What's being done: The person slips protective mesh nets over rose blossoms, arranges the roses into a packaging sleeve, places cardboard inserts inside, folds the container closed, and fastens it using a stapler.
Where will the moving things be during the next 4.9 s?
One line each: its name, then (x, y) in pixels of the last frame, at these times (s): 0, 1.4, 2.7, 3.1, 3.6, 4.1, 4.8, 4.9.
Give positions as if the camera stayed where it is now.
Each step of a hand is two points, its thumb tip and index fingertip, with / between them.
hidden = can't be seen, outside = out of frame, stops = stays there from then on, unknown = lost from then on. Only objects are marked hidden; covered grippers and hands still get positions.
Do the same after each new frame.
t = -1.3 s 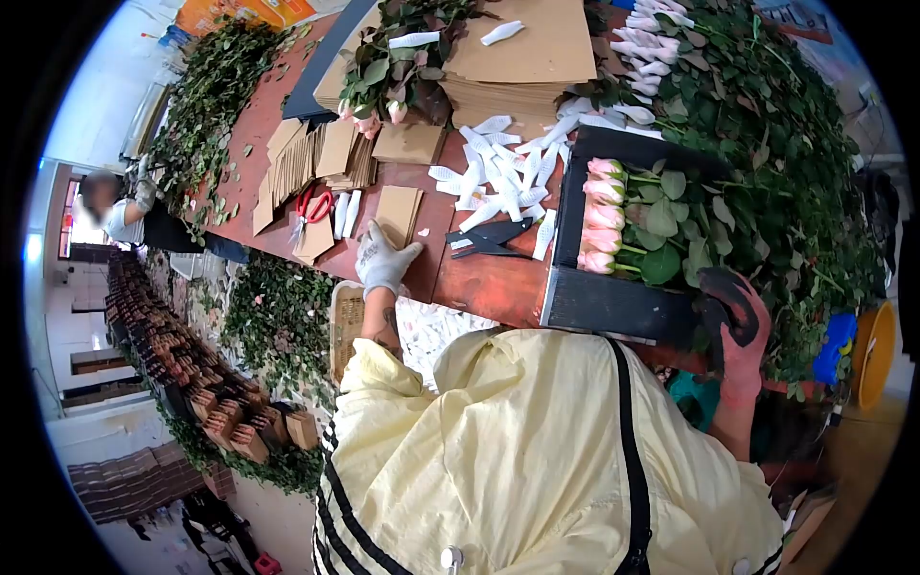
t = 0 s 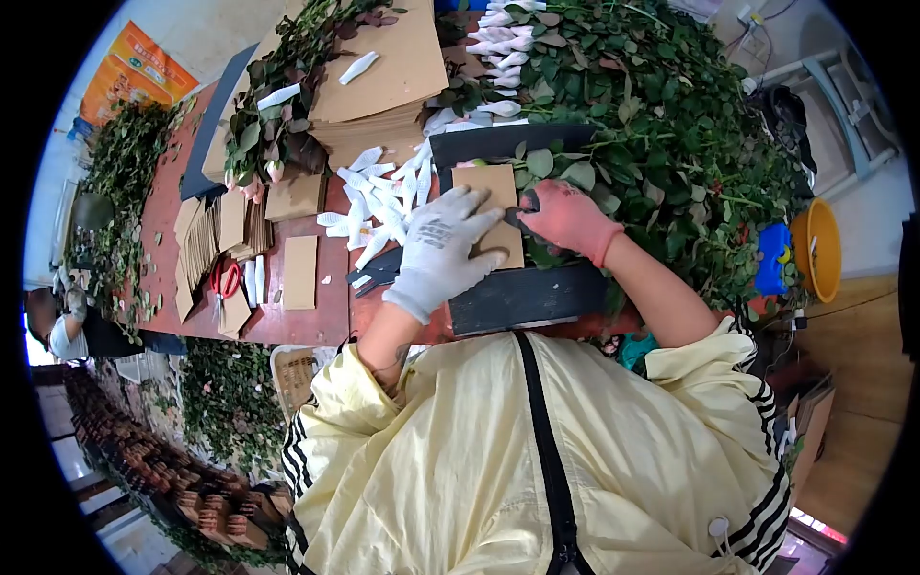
brown cardboard insert: (489, 213) (506, 235) hidden hidden hidden hidden hidden hidden
black packaging sleeve: (523, 259) (519, 253) (522, 220) (522, 214) stops
left hand: (495, 252)/(496, 210) (521, 244)/(522, 180) (502, 209)/(485, 198) (500, 213)/(485, 202) (498, 211)/(485, 201) (499, 201)/(486, 193) (494, 201)/(481, 192) (491, 198)/(476, 192)
right hand: (520, 215)/(534, 212) (631, 171)/(645, 160) (661, 259)/(688, 231) (622, 228)/(631, 207) (590, 153)/(599, 134) (547, 209)/(543, 168) (548, 193)/(541, 174) (548, 194)/(546, 180)

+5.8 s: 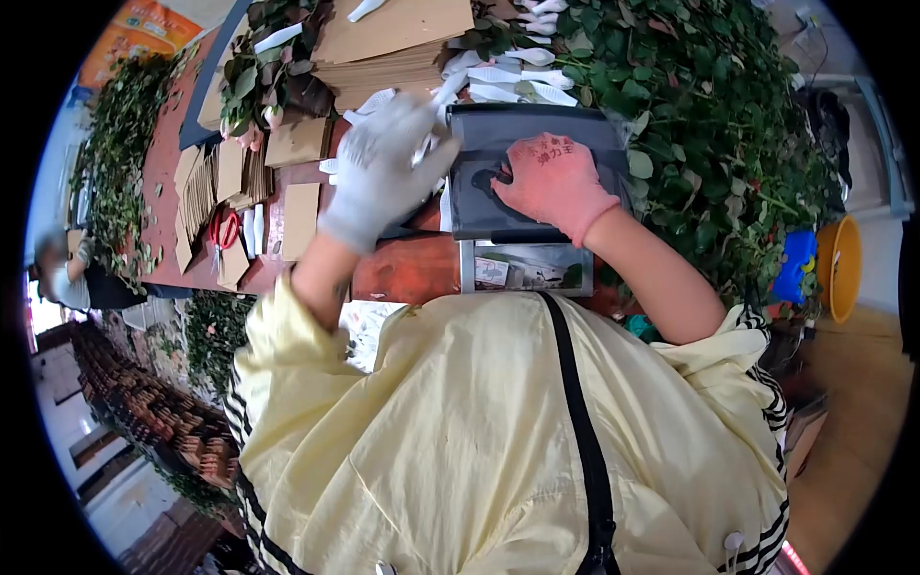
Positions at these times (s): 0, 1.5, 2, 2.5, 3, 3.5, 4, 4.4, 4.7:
black packaging sleeve: (532, 175) (533, 174) (534, 174) (535, 172) (548, 156) (548, 156) (525, 176) (518, 176) (514, 177)
black plier stapler: (407, 230) (391, 220) (431, 198) (438, 185) (380, 273) (360, 183) (389, 119) (407, 113) (364, 176)
left hand: (452, 150)/(439, 131) (393, 267)/(372, 216) (413, 238)/(424, 193) (418, 230)/(423, 200) (353, 291)/(410, 262) (316, 191)/(297, 145) (387, 121)/(357, 96) (397, 99)/(377, 88) (343, 191)/(324, 150)
right hand: (497, 186)/(522, 173) (502, 178)/(522, 174) (501, 180)/(523, 173) (499, 180)/(521, 174) (468, 271)/(445, 204) (451, 244)/(447, 161) (506, 166)/(513, 144) stops

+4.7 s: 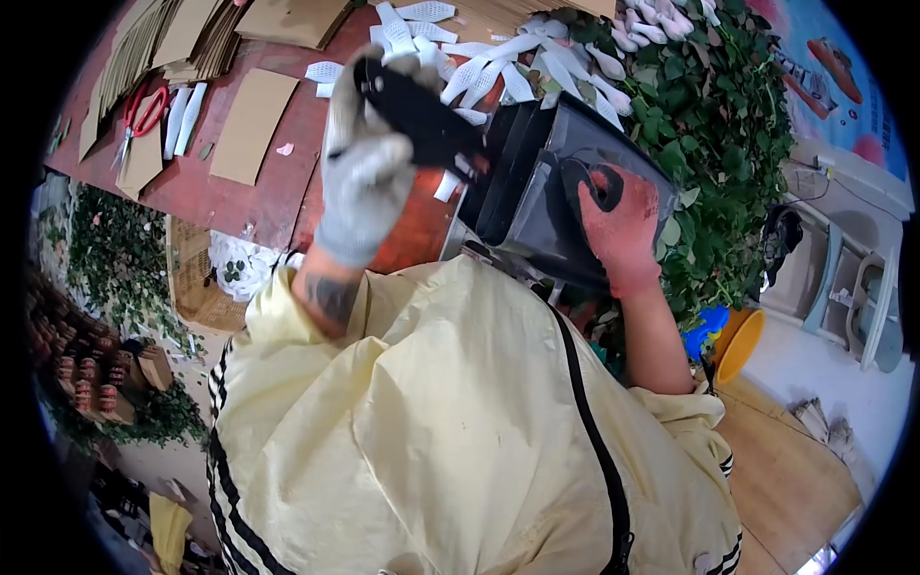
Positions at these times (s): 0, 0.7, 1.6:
black packaging sleeve: (561, 191) (569, 192) (743, 265)
black plier stapler: (421, 119) (429, 220) (763, 355)
left hand: (408, 140)/(385, 50) (414, 226)/(392, 162) (687, 378)/(720, 349)
right hand: (574, 185)/(598, 165) (575, 179)/(598, 163) (758, 377)/(762, 343)

